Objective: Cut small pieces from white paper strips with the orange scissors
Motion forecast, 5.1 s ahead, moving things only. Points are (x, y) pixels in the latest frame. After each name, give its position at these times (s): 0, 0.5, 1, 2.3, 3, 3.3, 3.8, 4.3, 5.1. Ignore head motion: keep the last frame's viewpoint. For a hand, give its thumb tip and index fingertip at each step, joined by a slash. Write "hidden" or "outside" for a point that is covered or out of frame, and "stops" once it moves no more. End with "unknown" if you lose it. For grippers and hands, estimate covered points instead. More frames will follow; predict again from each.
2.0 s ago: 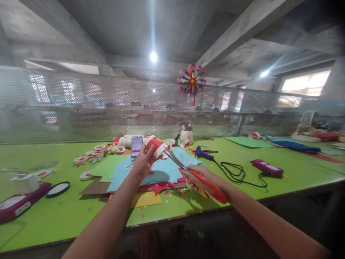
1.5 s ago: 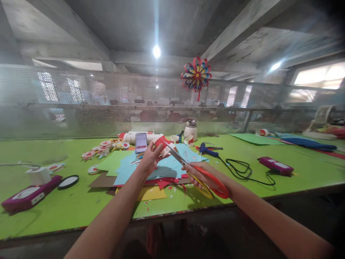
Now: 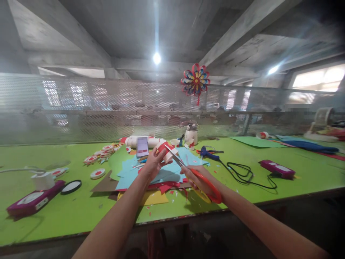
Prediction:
orange-handled scissors: (193, 176) (194, 177) (199, 177) (198, 182) (196, 176) (193, 174) (197, 175) (199, 177) (202, 176)
red and white paper cup: (167, 152) (168, 152) (169, 154) (170, 153) (171, 150) (170, 149) (172, 149) (173, 148) (176, 153)
left hand: (166, 150)/(166, 146) (166, 150)/(167, 147) (162, 149)/(164, 143) (170, 157)/(165, 150) (171, 154)/(165, 146) (166, 149)/(165, 145) (168, 152)/(165, 145) (170, 152)/(168, 145) (172, 154)/(175, 152)
right hand: (182, 168)/(187, 180) (181, 171)/(193, 181) (188, 176)/(199, 184) (191, 179)/(194, 171) (188, 176)/(190, 170) (191, 172)/(187, 168) (199, 173)/(192, 168) (202, 175)/(194, 167) (205, 172)/(198, 168)

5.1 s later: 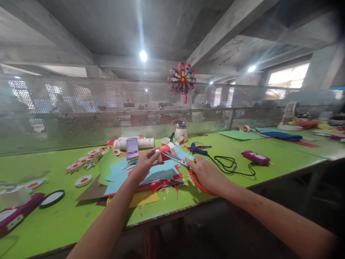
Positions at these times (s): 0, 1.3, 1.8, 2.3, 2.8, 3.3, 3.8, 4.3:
orange-handled scissors: (191, 171) (190, 180) (189, 178) (190, 176) (188, 176) stops
left hand: (161, 153)/(164, 151) (163, 155)/(160, 148) (162, 155)/(160, 148) (160, 153)/(160, 149) (161, 153)/(160, 150) (159, 152)/(158, 148) (161, 155)/(158, 153) (159, 154)/(157, 151)
right hand: (193, 168)/(188, 164) (185, 175)/(180, 175) (181, 176)/(181, 174) (180, 178)/(180, 176) (177, 177)/(178, 176) (177, 177)/(178, 177) (181, 179)/(179, 178) (179, 177)/(179, 177)

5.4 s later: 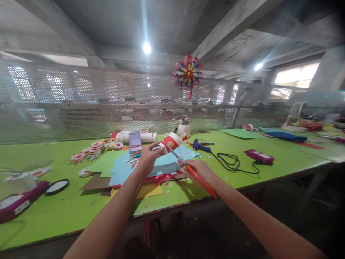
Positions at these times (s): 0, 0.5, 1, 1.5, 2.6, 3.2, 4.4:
right hand: (180, 170)/(182, 170) (187, 173)/(183, 172) (188, 175)/(182, 173) (183, 172)/(180, 170) (181, 173)/(182, 172) (182, 173)/(182, 171) (183, 175)/(184, 173)

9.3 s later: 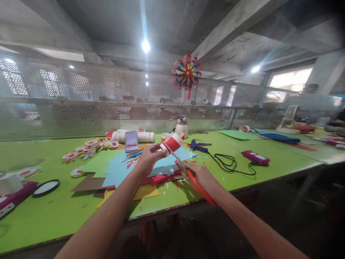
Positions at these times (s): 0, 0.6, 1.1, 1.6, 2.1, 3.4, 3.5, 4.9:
orange-handled scissors: (189, 175) (188, 174) (189, 175) (188, 173) (188, 172) (172, 148) (173, 149) (175, 159)
red and white paper cup: (171, 144) (171, 143) (171, 145) (169, 144) (163, 148) (147, 126) (148, 125) (150, 134)
left hand: (167, 150)/(167, 145) (167, 150)/(166, 144) (169, 152)/(167, 144) (169, 151)/(165, 143) (166, 151)/(162, 142) (147, 128)/(144, 124) (149, 126)/(147, 121) (155, 138)/(153, 133)
right hand: (185, 173)/(180, 169) (184, 173)/(178, 169) (185, 173)/(178, 169) (185, 172)/(179, 167) (181, 171)/(182, 169) (161, 146)/(162, 148) (163, 151)/(165, 148) (168, 162)/(167, 152)

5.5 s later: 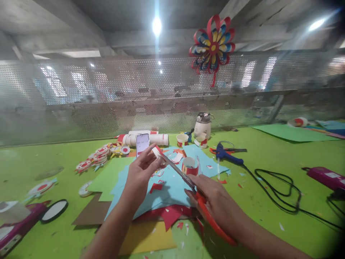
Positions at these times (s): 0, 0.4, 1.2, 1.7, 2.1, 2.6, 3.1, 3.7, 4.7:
right hand: (190, 192)/(184, 182) (192, 195)/(184, 183) (193, 195)/(184, 182) (196, 198)/(185, 183) stops

